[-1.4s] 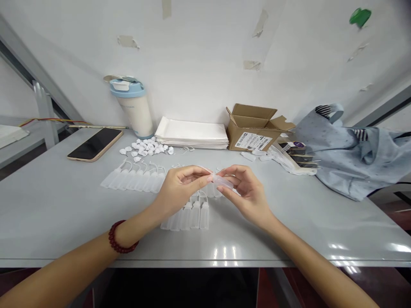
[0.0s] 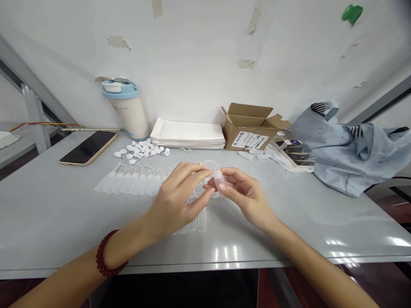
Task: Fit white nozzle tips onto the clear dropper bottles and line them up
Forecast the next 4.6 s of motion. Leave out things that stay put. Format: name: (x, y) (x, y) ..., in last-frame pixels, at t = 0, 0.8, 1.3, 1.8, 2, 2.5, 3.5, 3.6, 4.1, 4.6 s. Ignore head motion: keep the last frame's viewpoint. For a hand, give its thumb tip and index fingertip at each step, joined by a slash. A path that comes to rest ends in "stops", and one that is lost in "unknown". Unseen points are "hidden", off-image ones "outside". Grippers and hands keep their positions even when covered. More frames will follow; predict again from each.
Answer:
clear dropper bottle: (219, 181) (218, 207) (212, 219) stops
clear dropper bottle: hidden hidden hidden hidden hidden hidden hidden hidden (250, 160) (234, 160)
thin translucent cap tether: hidden hidden hidden hidden hidden hidden hidden hidden (203, 173) (197, 166)
left hand: (209, 187)/(215, 176) (213, 217)/(223, 202) (207, 226)/(215, 216) (207, 226)/(214, 216) (206, 226)/(213, 218) (200, 183)/(197, 184) (196, 176)/(202, 184) (196, 176)/(202, 183) (201, 173)/(203, 177) (199, 165)/(200, 165)
right hand: (219, 185)/(215, 174) (220, 206)/(223, 210) (221, 216)/(221, 219) (218, 225)/(215, 217) (217, 226)/(215, 217) (226, 196)/(231, 201) (245, 157)/(244, 152) (243, 159)/(242, 154) (244, 159)/(243, 154) (239, 166)/(240, 169)

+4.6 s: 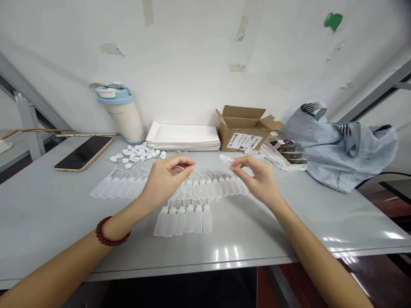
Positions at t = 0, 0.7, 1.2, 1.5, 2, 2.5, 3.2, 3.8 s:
clear dropper bottle: (227, 161) (209, 180) (209, 182) (209, 187) (210, 186) (216, 193) (217, 220) (215, 223)
thin translucent cap tether: (191, 168) (198, 170) (201, 168) (205, 163) (207, 161) (211, 164) hidden hidden
left hand: (194, 167)/(195, 167) (200, 174)/(199, 172) (202, 177)/(207, 178) (202, 183)/(216, 178) (202, 183)/(212, 176) (219, 201)/(222, 182) (220, 230)/(218, 213) (220, 230)/(215, 218)
right hand: (232, 167)/(233, 170) (209, 187)/(208, 181) (209, 190)/(207, 172) (208, 188)/(208, 178) (210, 186)/(210, 179) (217, 190)/(215, 187) (233, 162)/(236, 174) (236, 160)/(238, 173)

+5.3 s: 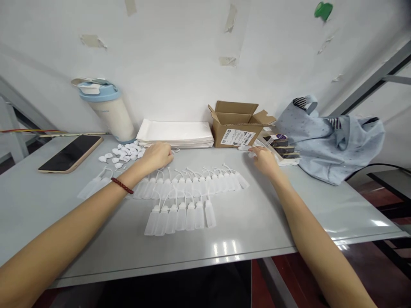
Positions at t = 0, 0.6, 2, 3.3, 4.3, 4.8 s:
clear dropper bottle: (252, 154) (243, 156) (207, 179) (209, 189) (218, 216) (217, 216)
thin translucent cap tether: hidden (181, 157) (197, 176) (205, 163) hidden hidden
right hand: (247, 156)/(247, 151) (235, 155)/(235, 150) (206, 186)/(207, 175) (207, 183)/(207, 182) (229, 164)/(228, 170) (228, 164)/(228, 170)

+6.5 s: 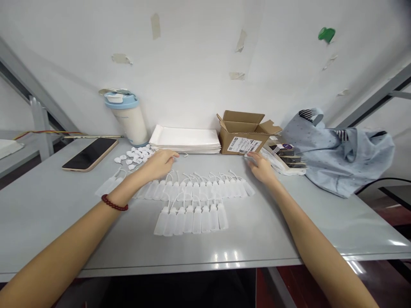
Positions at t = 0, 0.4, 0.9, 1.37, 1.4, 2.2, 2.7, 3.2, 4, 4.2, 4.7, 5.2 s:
clear dropper bottle: (248, 157) (251, 156) (251, 155) (204, 161) (204, 162) (201, 177) (205, 177) (208, 176) (221, 157) (226, 164) (226, 171) (223, 178)
thin translucent cap tether: (184, 155) (187, 153) (182, 159) (188, 163) (189, 164) (193, 170) (193, 162) (201, 160) (217, 142) (220, 149) (218, 157) (215, 165)
left hand: (180, 160)/(180, 154) (193, 163)/(194, 157) (187, 158)/(187, 153) (188, 165)/(191, 165) (188, 165)/(190, 165) (192, 171)/(196, 172) (194, 180)/(205, 180) (197, 186)/(212, 187) (166, 153)/(166, 151) (168, 161)/(169, 155) (168, 162)/(169, 157) (172, 161)/(171, 163)
right hand: (244, 159)/(244, 153) (246, 159)/(246, 153) (247, 156)/(248, 149) (205, 168)/(202, 159) (206, 170)/(202, 161) (207, 182)/(199, 174) (204, 183)/(202, 165) (205, 182)/(208, 169) (216, 161)/(224, 154) (222, 166)/(227, 160) (222, 173)/(225, 168) (219, 180)/(221, 173)

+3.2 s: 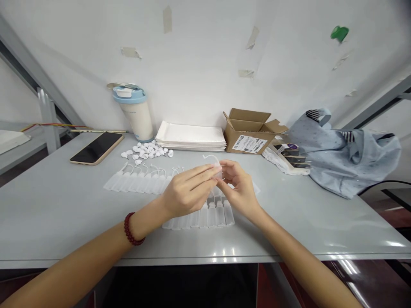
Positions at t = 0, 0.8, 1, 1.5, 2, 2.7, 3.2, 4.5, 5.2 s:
clear dropper bottle: (218, 172) (230, 154) (234, 161) (234, 168) (232, 175) (219, 187) (215, 192) (218, 192) (222, 197)
white nozzle tip: hidden hidden hidden hidden (177, 157) (204, 182) (207, 192) (211, 191) (213, 195)
thin translucent cap tether: (211, 157) (226, 139) (229, 146) (227, 155) (223, 162) (201, 180) (196, 190) hidden hidden
left hand: (207, 182)/(222, 183) (173, 149)/(172, 147) (174, 157)/(175, 151) (174, 158)/(175, 153) (179, 157)/(178, 160) (212, 185)/(208, 184) (210, 196)/(209, 194) (210, 190)/(207, 201) (205, 194)/(213, 198)
right hand: (214, 178)/(217, 165) (226, 158)/(233, 152) (231, 163)/(235, 157) (231, 170)/(233, 165) (227, 177)/(230, 170) (217, 193)/(212, 182) (219, 194)/(210, 186) (222, 195)/(214, 188) (219, 183)/(216, 193)

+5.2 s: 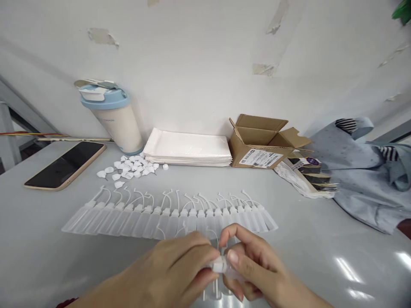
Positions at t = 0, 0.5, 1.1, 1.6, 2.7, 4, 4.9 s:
clear dropper bottle: (232, 268) (232, 258) (231, 255) (230, 265) (236, 264) (247, 179) (247, 179)
white nozzle tip: (218, 265) (212, 251) (212, 253) (217, 273) (215, 271) (168, 168) (158, 180)
left hand: (206, 263)/(217, 267) (215, 257)/(215, 258) (211, 262)/(215, 260) (210, 276)/(206, 286) (210, 274)/(203, 289) (169, 172)/(171, 167) (164, 180)/(164, 180)
right hand: (227, 246)/(221, 252) (231, 280)/(223, 254) (232, 273)/(222, 248) (233, 265)/(223, 273) (234, 276)/(224, 270) (264, 195)/(261, 194) (264, 209)/(264, 217)

